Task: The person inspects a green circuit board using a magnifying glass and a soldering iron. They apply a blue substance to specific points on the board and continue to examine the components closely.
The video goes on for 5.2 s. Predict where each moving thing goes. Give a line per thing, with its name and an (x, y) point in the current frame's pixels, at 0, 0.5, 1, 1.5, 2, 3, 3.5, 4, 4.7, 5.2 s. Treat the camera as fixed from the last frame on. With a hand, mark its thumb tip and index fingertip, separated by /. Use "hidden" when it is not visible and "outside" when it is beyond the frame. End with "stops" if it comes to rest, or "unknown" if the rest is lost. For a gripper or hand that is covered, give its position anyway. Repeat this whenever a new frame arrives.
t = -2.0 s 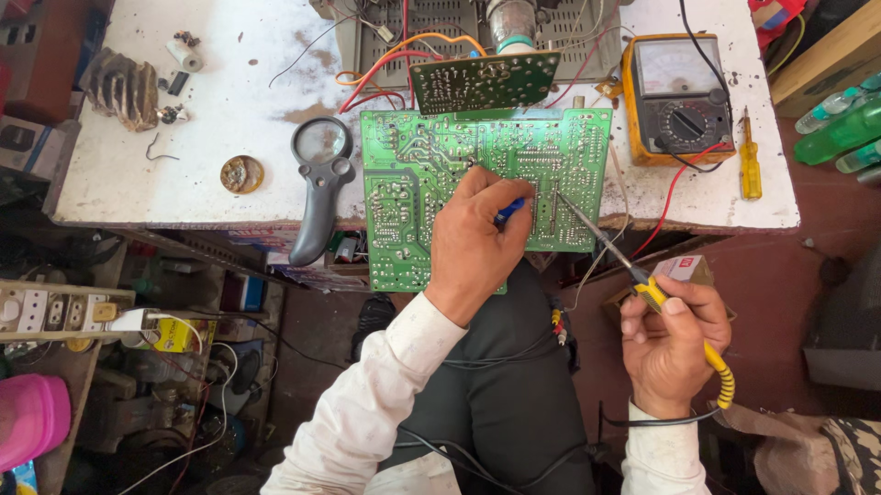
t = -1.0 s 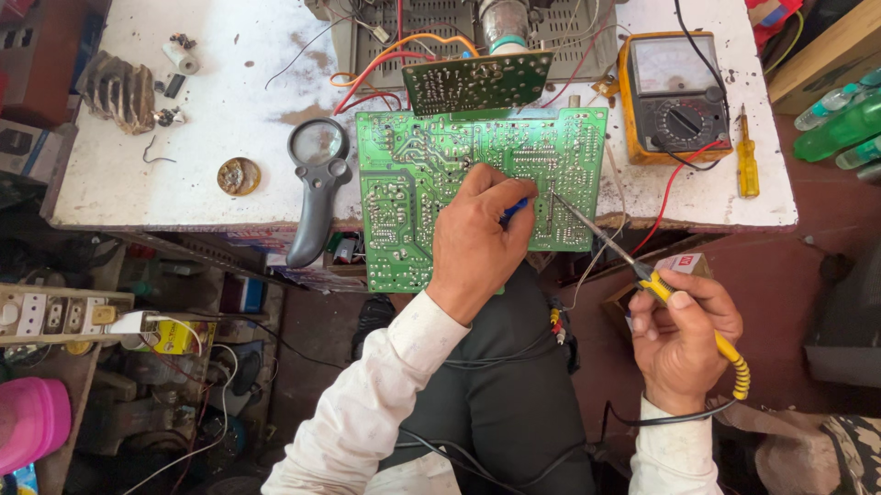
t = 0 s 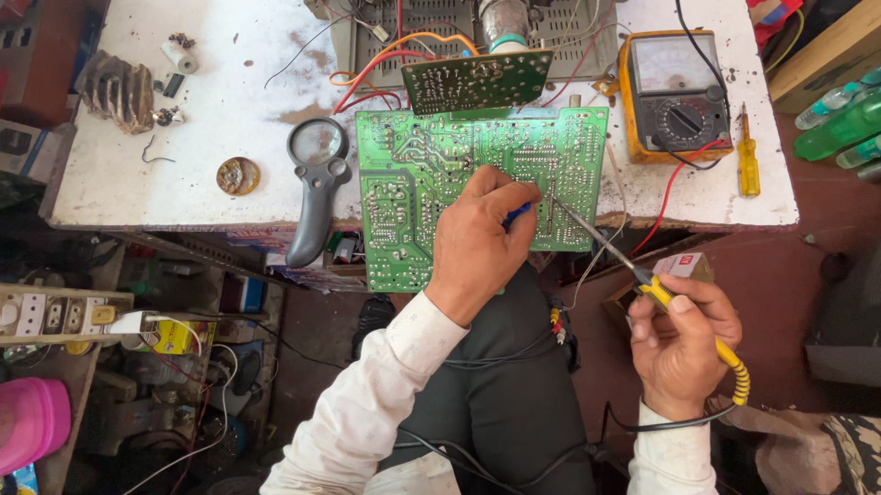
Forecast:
small blue plastic tool: (518, 212) (518, 215) (520, 216) (523, 217) (473, 227) (329, 231) (521, 225) (527, 226) (495, 235) (497, 237)
left hand: (529, 210)/(540, 196) (530, 212)/(540, 199) (531, 214)/(541, 200) (533, 214)/(541, 202) (496, 221)/(495, 206) (345, 228)/(337, 211) (521, 235)/(526, 209) (527, 236)/(532, 210) (503, 242)/(504, 215) (504, 246)/(506, 219)

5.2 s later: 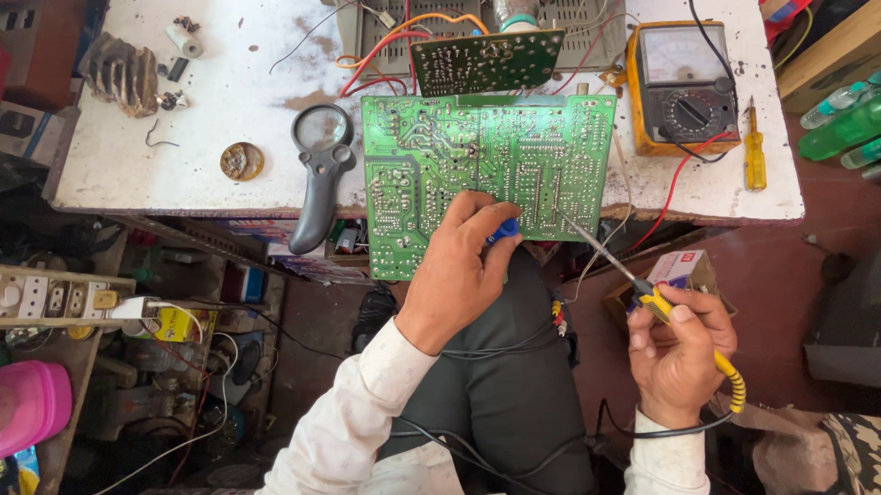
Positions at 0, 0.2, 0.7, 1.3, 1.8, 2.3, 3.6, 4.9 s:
small blue plastic tool: (507, 230) (512, 231) (535, 217) (542, 217) (543, 220) (545, 224) (535, 232) (295, 163)
left hand: (513, 239)/(516, 212) (518, 242)/(522, 213) (538, 228)/(542, 203) (543, 224)/(547, 202) (543, 227)/(548, 204) (543, 233)/(551, 207) (536, 240)/(545, 212) (301, 177)/(292, 143)

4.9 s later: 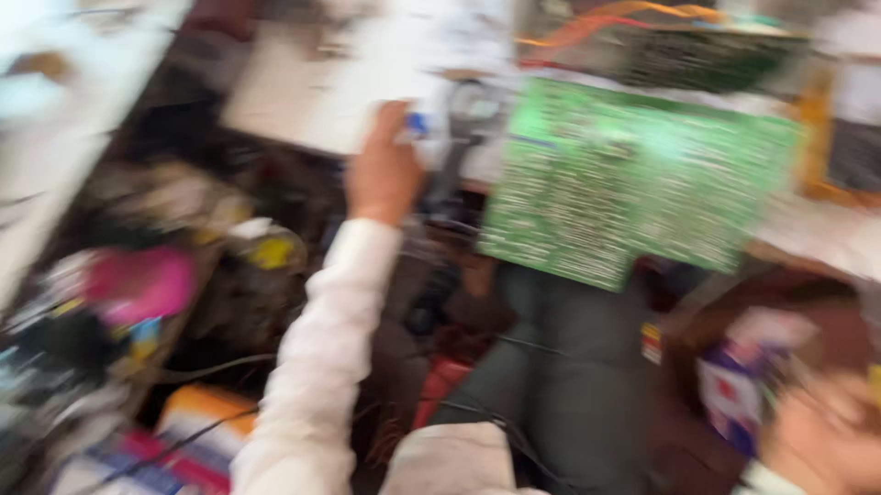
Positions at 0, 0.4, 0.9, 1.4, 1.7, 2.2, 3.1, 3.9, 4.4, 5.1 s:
yellow-handled soldering iron: hidden (730, 297) (792, 335) (822, 365) (775, 360) (754, 335) (753, 330) (750, 328) (750, 329) (778, 347)
dark grey magnifying glass: (461, 140) (326, 155) (353, 187) (670, 281) (665, 271) (661, 281) stops
left hand: (411, 141)/(412, 106) (323, 195)/(282, 191) (352, 232)/(337, 216) (648, 314)/(627, 295) (654, 311)/(645, 290) (648, 319)/(627, 296) stops

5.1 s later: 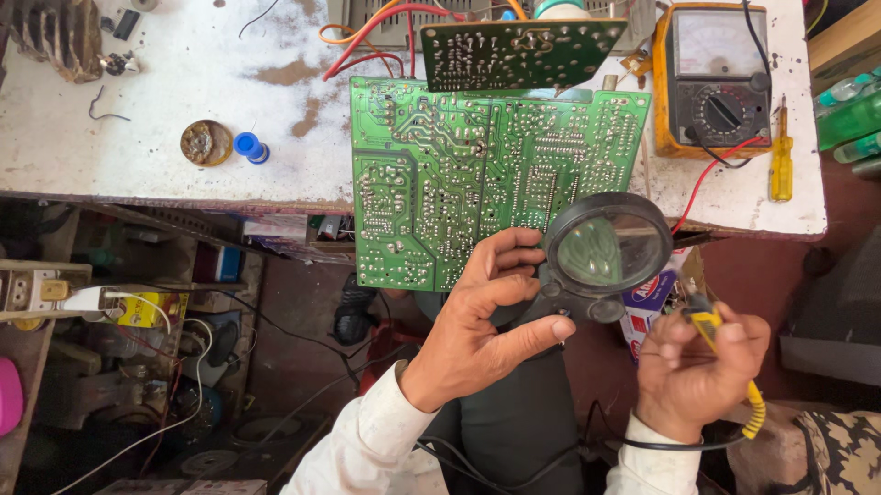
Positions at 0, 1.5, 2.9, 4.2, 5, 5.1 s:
yellow-handled soldering iron: (705, 319) (680, 312) (674, 315) (671, 316) (737, 301) (750, 317)
right hand: (733, 325)/(718, 332) (707, 317)/(696, 323) (697, 320)/(690, 327) (696, 322)/(686, 322) (769, 310)/(750, 310) (771, 320)/(750, 316)

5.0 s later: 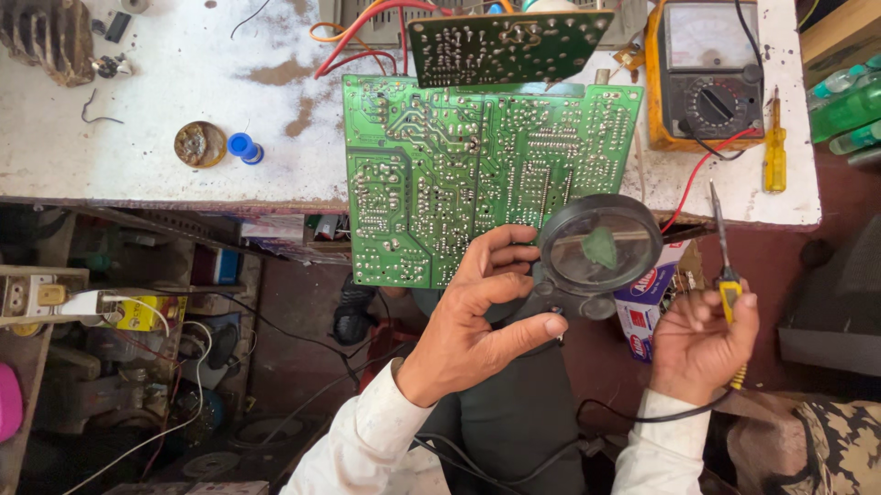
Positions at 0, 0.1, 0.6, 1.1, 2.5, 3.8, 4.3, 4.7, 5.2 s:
yellow-handled soldering iron: (731, 294) (744, 310) (670, 311) (665, 310) (767, 324) (532, 185) (505, 245) (694, 347) (653, 331)
dark grey magnifying glass: (564, 292) (565, 293) (563, 292) (564, 290) (578, 287) (764, 363) (632, 226) (540, 298) (536, 309)
left hand: (559, 336)/(534, 311) (558, 335)/(534, 309) (558, 336)/(533, 311) (558, 337)/(533, 309) (568, 328)/(564, 294) (713, 399)/(724, 348) (578, 325)/(568, 312) (537, 337)/(530, 309) (531, 352)/(518, 321)
right hand: (762, 303)/(744, 303) (765, 313)/(744, 309) (695, 320)/(689, 315) (687, 320)/(681, 314) (790, 328)/(777, 310) (512, 192)/(520, 173) (563, 285)/(545, 249) (726, 364)/(714, 355) (685, 343)/(667, 332)

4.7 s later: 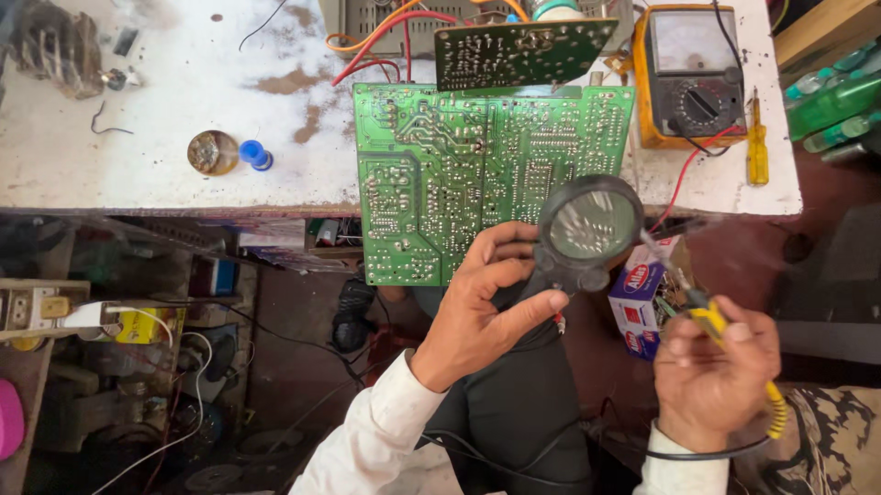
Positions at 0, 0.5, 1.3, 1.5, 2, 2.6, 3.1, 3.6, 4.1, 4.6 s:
yellow-handled soldering iron: (708, 318) (668, 304) (674, 307) (664, 303) (670, 305) (717, 317) (662, 295) (664, 298) (659, 300) (743, 308)
left hand: (560, 305)/(552, 280) (556, 318)/(541, 291) (553, 318)/(541, 290) (555, 319)/(542, 290) (552, 319)/(541, 290) (549, 318)/(538, 289) (551, 319)/(537, 292) (551, 320)/(533, 292) (549, 319)/(537, 291) (549, 318)/(539, 288)
right hand: (740, 332)/(728, 325) (699, 313)/(681, 303) (700, 318)/(686, 308) (693, 315)/(677, 305) (701, 317)/(687, 308) (744, 324)/(727, 314) (690, 304)/(673, 296) (693, 308)/(677, 299) (686, 307)/(672, 299) (751, 303)/(736, 304)

